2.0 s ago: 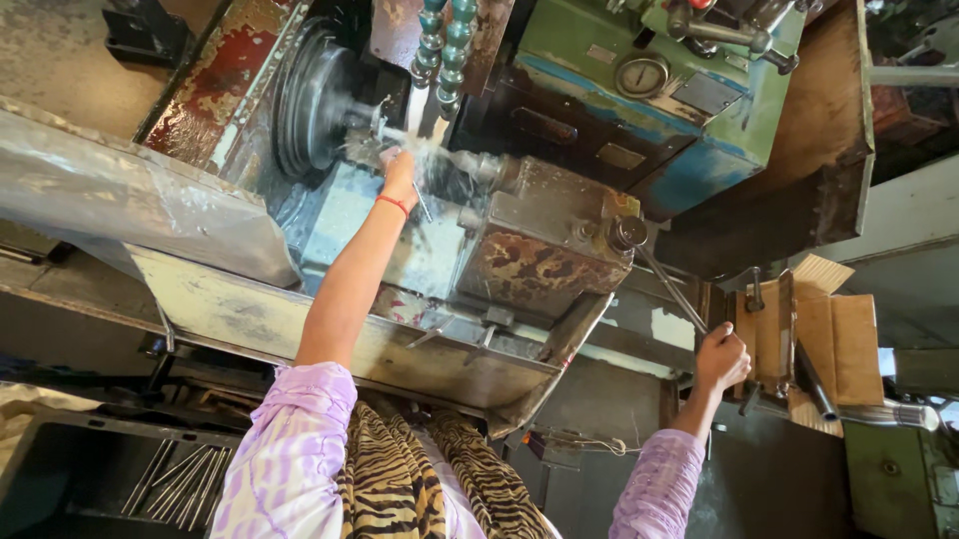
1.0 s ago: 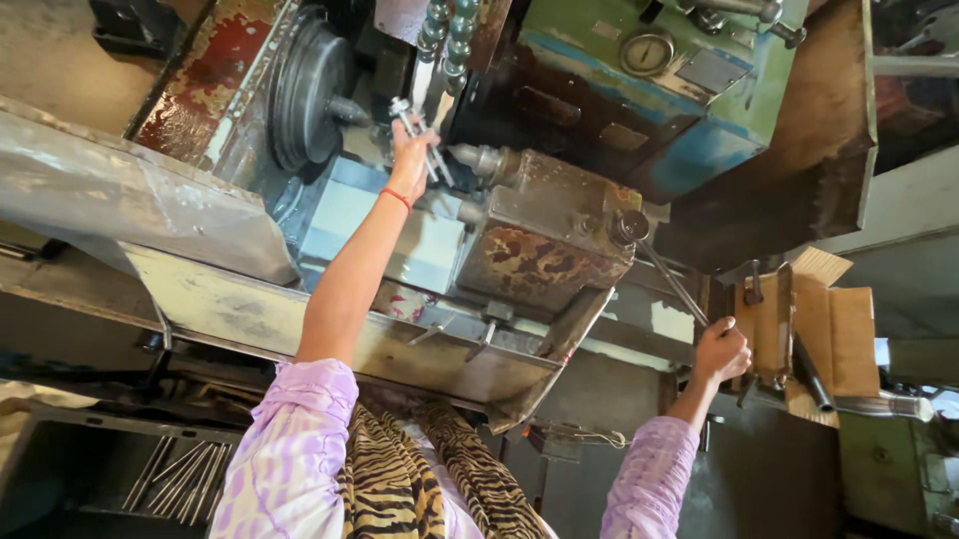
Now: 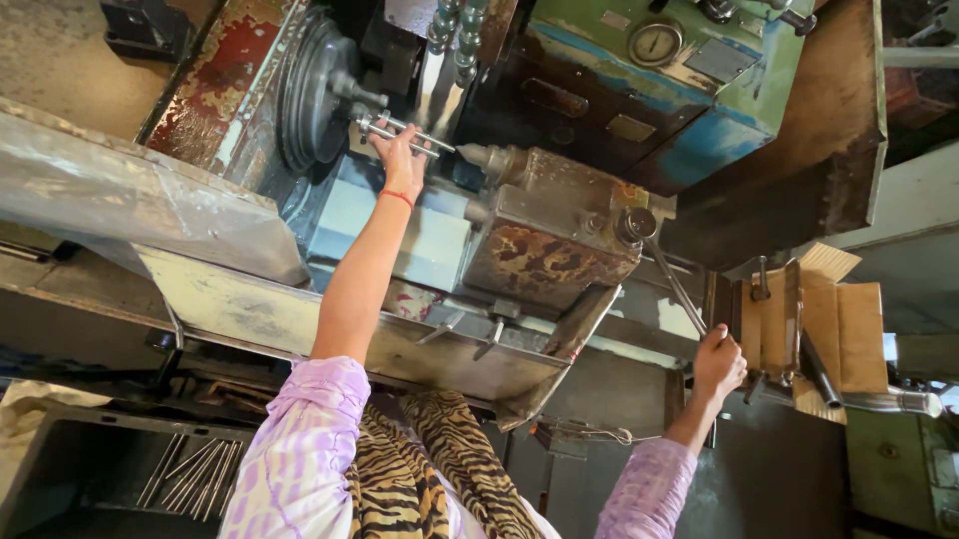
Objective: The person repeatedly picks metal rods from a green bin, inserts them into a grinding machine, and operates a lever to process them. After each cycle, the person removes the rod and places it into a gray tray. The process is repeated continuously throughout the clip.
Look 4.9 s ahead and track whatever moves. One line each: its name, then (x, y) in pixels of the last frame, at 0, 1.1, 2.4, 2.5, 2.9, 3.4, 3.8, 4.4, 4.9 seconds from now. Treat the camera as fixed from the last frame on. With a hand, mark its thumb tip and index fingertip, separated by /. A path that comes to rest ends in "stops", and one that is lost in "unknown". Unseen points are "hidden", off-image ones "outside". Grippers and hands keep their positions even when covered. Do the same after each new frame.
steel rod: (402, 142) (362, 215) outside outside (149, 481) hidden hidden hidden hidden
ring-shaped metal clamp with screw: (364, 124) (356, 203) outside outside (45, 506) (287, 467) (289, 462) (297, 467) (288, 473)
ring-shaped metal clamp with screw: (382, 118) (363, 127) hidden hidden hidden hidden hidden hidden hidden
row of steel rods: (192, 476) (192, 476) (192, 476) (192, 476) (192, 476) (214, 459) (228, 452) (203, 460) (206, 455)
left hand: (413, 123)/(385, 114) (389, 212)/(376, 233) (96, 498)/(99, 536) (81, 504)/outside (153, 476)/(161, 483) (197, 452)/(202, 444) (188, 460)/(192, 463) (226, 447)/(225, 439) (202, 463)/(204, 454)
right hand: (725, 319)/(719, 333) (570, 450)/(565, 454) (161, 477)/(145, 483) (127, 506)/(116, 492) (117, 483)/(129, 461) (341, 469)/(350, 457) (341, 471)/(349, 459) (345, 475)/(353, 463) (337, 479)/(345, 465)

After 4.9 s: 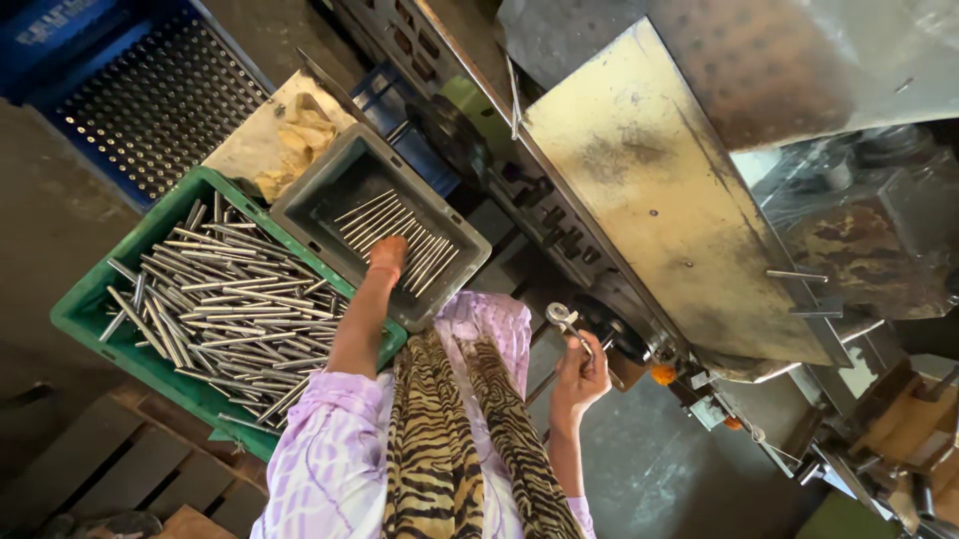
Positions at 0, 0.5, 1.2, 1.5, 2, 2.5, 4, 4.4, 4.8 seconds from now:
ring-shaped metal clamp with screw: (557, 314) (557, 312) (547, 300) (560, 308) (551, 302) (544, 297) (555, 323) (568, 313) (561, 295)
left hand: (399, 246)/(401, 238) (393, 211)/(394, 200) (389, 230)/(393, 233) (374, 227)/(378, 229) (393, 225)/(396, 226) (429, 259)/(430, 258) (420, 240)/(430, 230) (406, 215)/(407, 211) (380, 177)/(381, 176)
right hand: (574, 339)/(581, 331) (572, 337)/(579, 328) (563, 325)/(570, 317) (576, 333)/(582, 325) (566, 328)/(573, 319) (559, 324)/(568, 316) (568, 350)/(576, 342) (580, 337)/(585, 329) (574, 318)/(581, 311)

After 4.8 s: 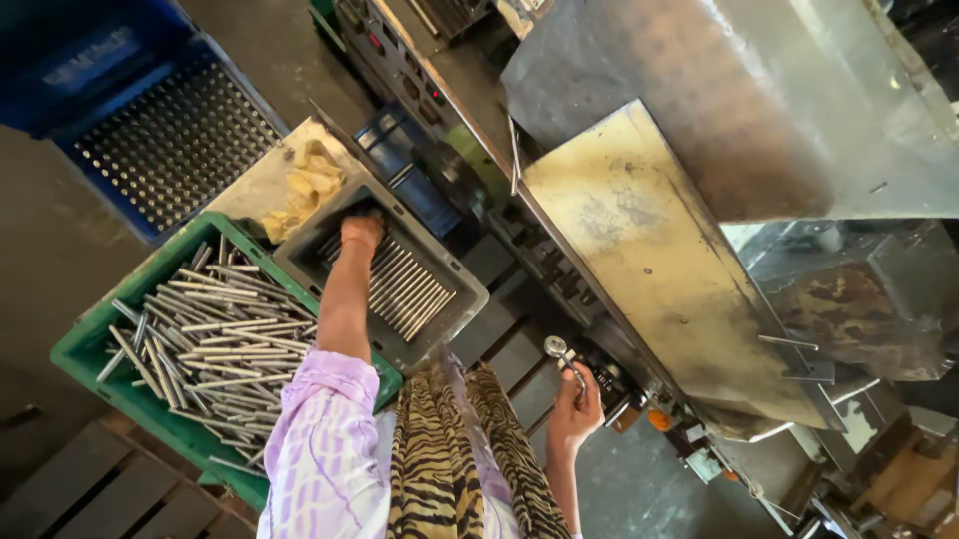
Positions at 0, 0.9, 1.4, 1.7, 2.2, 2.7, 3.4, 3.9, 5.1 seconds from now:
steel rod: hidden hidden hidden hidden hidden hidden hidden (436, 357) (554, 432)
ring-shaped metal clamp with screw: (556, 347) (544, 353) (553, 374) (556, 383) (548, 370) (556, 370) (519, 366) (491, 376) (560, 418)
left hand: (382, 221)/(383, 218) (429, 266)/(426, 269) (424, 312)/(422, 312) (426, 307)/(423, 306) (436, 313)/(436, 313) (385, 233)/(382, 231) (343, 384)/(341, 379) (431, 378)/(443, 357) (586, 455)/(580, 437)
right hand: (568, 372)/(575, 364) (559, 380)/(565, 372) (567, 400)/(573, 392) (569, 410)/(575, 401) (562, 398)/(566, 389) (569, 397)/(575, 388) (535, 395)/(543, 384) (515, 406)/(517, 390) (588, 445)/(591, 434)

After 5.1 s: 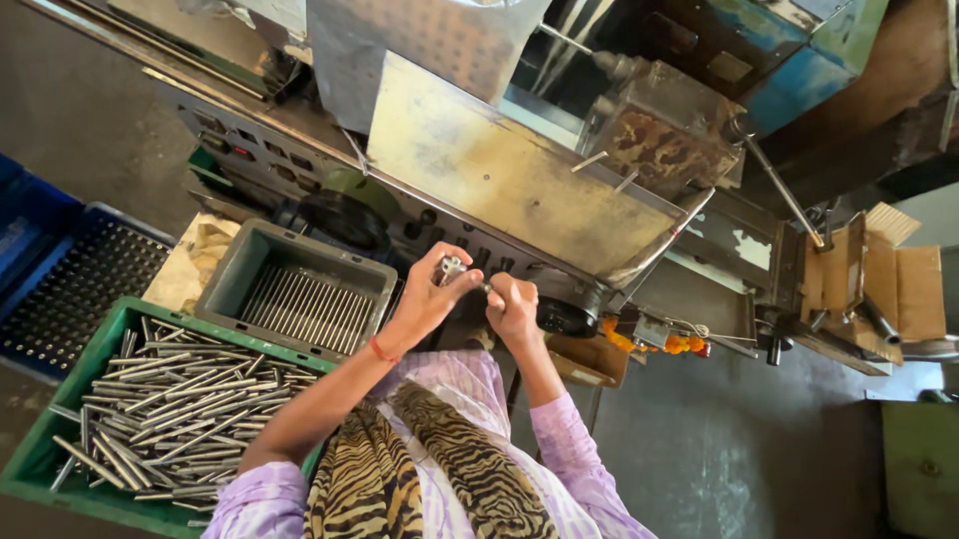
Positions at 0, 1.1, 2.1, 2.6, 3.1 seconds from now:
long steel tailstock lever: (782, 190) (782, 190) (761, 205) (765, 200) (760, 207)
steel rod: (447, 273) (549, 198) (551, 88) (553, 59) (562, 51)
ring-shaped metal clamp with screw: (453, 269) (548, 201) (543, 54) (531, 36) (534, 33)
left hand: (478, 277)/(468, 269) (577, 205)/(568, 204) (560, 44)/(549, 39) (551, 37)/(533, 34) (555, 30)/(534, 27)
right hand: (489, 285)/(495, 285) (582, 248)/(590, 264) (806, 226)/(796, 250) (815, 216)/(803, 239) (800, 227)/(792, 251)

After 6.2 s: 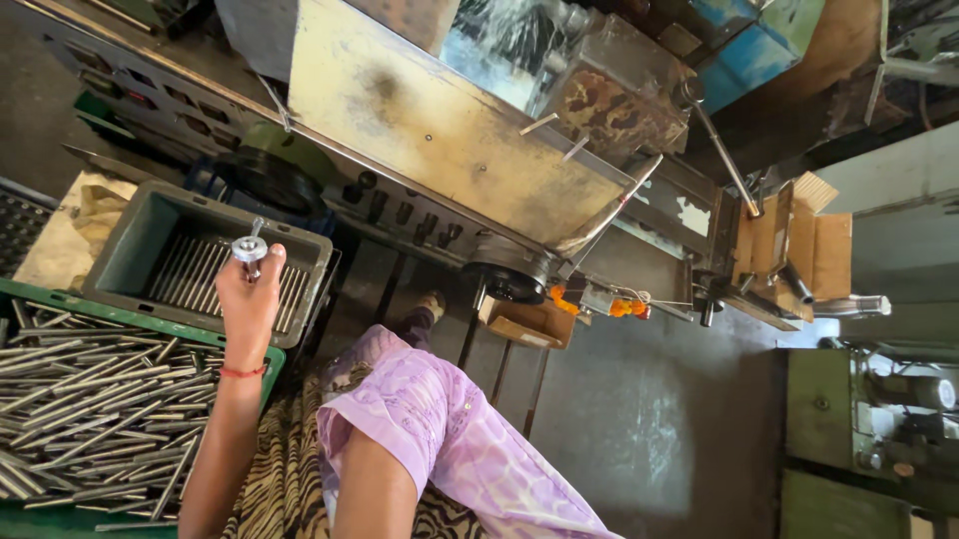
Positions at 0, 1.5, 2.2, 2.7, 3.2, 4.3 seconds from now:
steel rod: (252, 264) (244, 239) hidden hidden hidden hidden
steel rod: hidden hidden hidden hidden (222, 308) (370, 282)
ring-shaped metal clamp with screw: (250, 249) (246, 235) (450, 182) (398, 272) (380, 278) (376, 275)
left hand: (278, 250)/(274, 273) (263, 205)/(259, 235) (304, 261)/(291, 265) (253, 360)/(248, 349) (214, 319)/(214, 312) (388, 291)/(379, 268)
right hand: outside (287, 232)/(287, 225) (473, 209)/(478, 205) (424, 284)/(427, 277) (407, 295)/(411, 284) (423, 267)/(405, 286)

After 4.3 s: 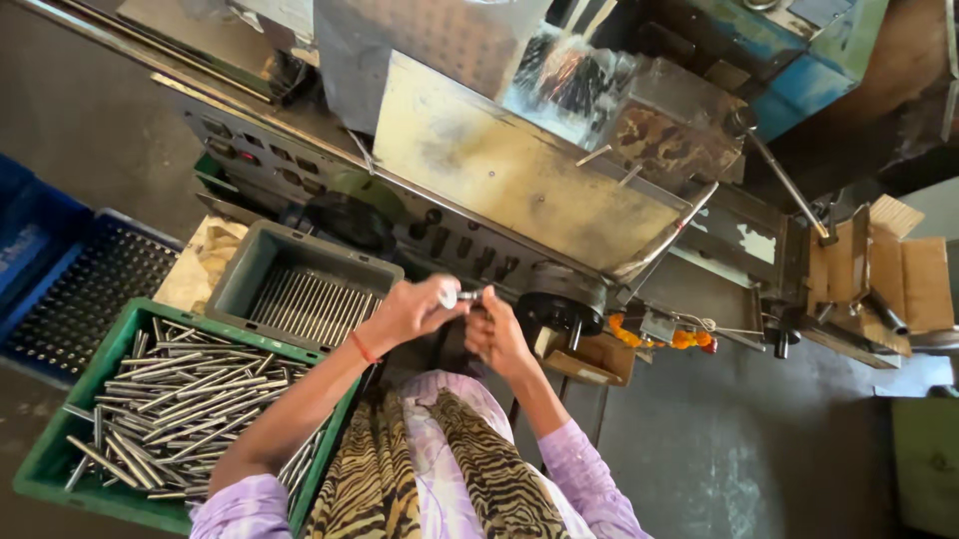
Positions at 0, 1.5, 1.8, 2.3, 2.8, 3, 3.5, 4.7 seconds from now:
long steel tailstock lever: (788, 183) (788, 183) (788, 183) (788, 183) (773, 194) stops
steel rod: hidden hidden hidden hidden (569, 47) (569, 47) (569, 47) (557, 64)
steel rod: (447, 301) (463, 325) (473, 300) (542, 167) (561, 95) (556, 98) (553, 94) (565, 65)
ring-shaped metal clamp with screw: (450, 296) (482, 280) (492, 261) (566, 114) hidden hidden hidden (543, 45)
left hand: (462, 309)/(454, 288) (506, 284)/(498, 284) (511, 265)/(507, 266) (574, 112)/(565, 119) (565, 40)/(556, 43) (560, 48)/(555, 48) (558, 52)/(546, 43) (561, 44)/(546, 41)
right hand: (491, 290)/(474, 309) (528, 317)/(545, 331) (535, 304)/(545, 320) (713, 192)/(715, 204) (811, 203)/(806, 223) (811, 206)/(804, 230) (816, 210)/(806, 235) (823, 206)/(813, 231)

